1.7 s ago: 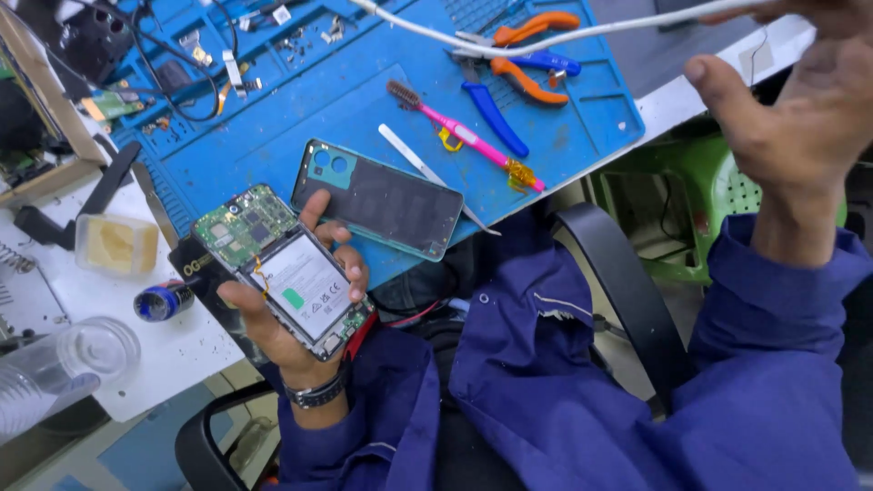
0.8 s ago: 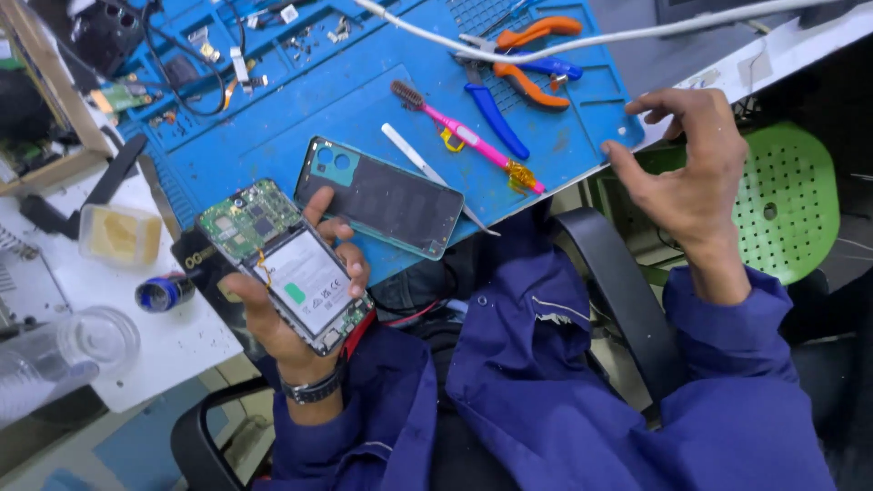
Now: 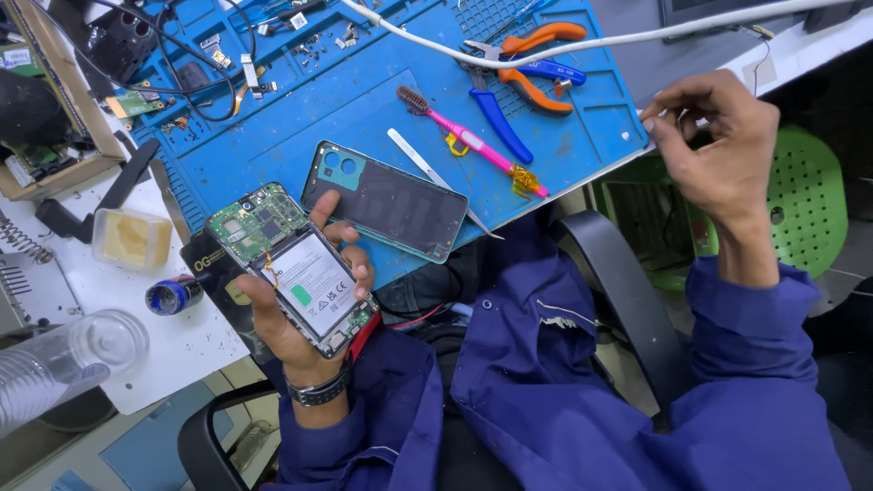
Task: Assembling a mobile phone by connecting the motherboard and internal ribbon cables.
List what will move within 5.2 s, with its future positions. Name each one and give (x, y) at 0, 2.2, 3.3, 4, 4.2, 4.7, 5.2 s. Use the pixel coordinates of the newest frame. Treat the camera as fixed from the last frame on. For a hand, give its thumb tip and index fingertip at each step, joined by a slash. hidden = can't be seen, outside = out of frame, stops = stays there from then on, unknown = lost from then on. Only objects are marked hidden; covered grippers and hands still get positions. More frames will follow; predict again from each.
opened smartphone with exposed motherboard and battery: (293, 270) (305, 280) (286, 382) (288, 398) (291, 407) (297, 417) (292, 404)
left hand: (240, 282)/(332, 195) (343, 288)/(301, 206) (208, 415)/(248, 361) (206, 404)/(246, 409) (228, 412)/(249, 397) (235, 425)/(262, 423) (189, 415)/(263, 419)

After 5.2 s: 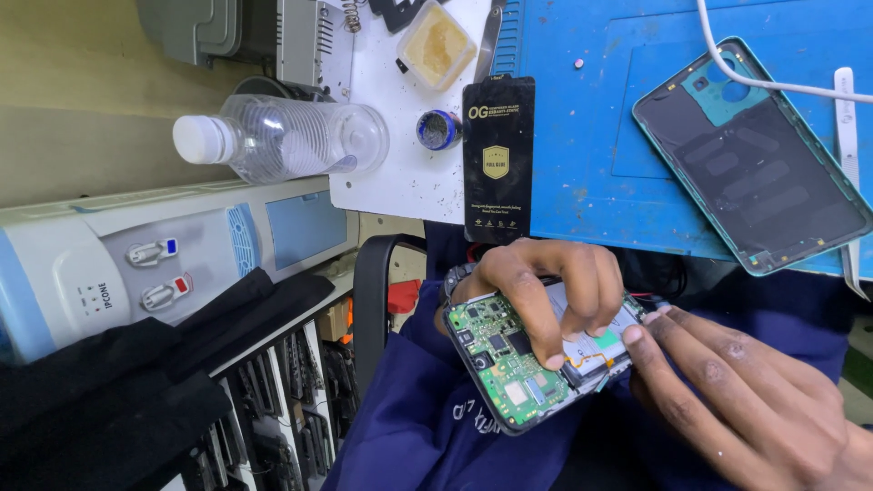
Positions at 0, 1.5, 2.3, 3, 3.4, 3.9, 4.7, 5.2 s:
opened smartphone with exposed motherboard and battery: (544, 349) (641, 265) (670, 276) (701, 302) (718, 321) (717, 325) (706, 310) (725, 325)
left hand: (497, 322)/(551, 369) (641, 303)/(633, 227) (653, 287)/(641, 253) (655, 309)/(659, 275) (672, 317)/(669, 294) (655, 313)/(667, 298) (660, 310)/(667, 296) (667, 310)/(673, 297)
right hand: (637, 376)/(633, 339) (706, 330)/(780, 279) (720, 326)/(776, 287) (715, 326)/(769, 295) (722, 330)/(771, 293) (764, 319)/(779, 290) (713, 300)/(743, 276) (794, 300)/(768, 291)

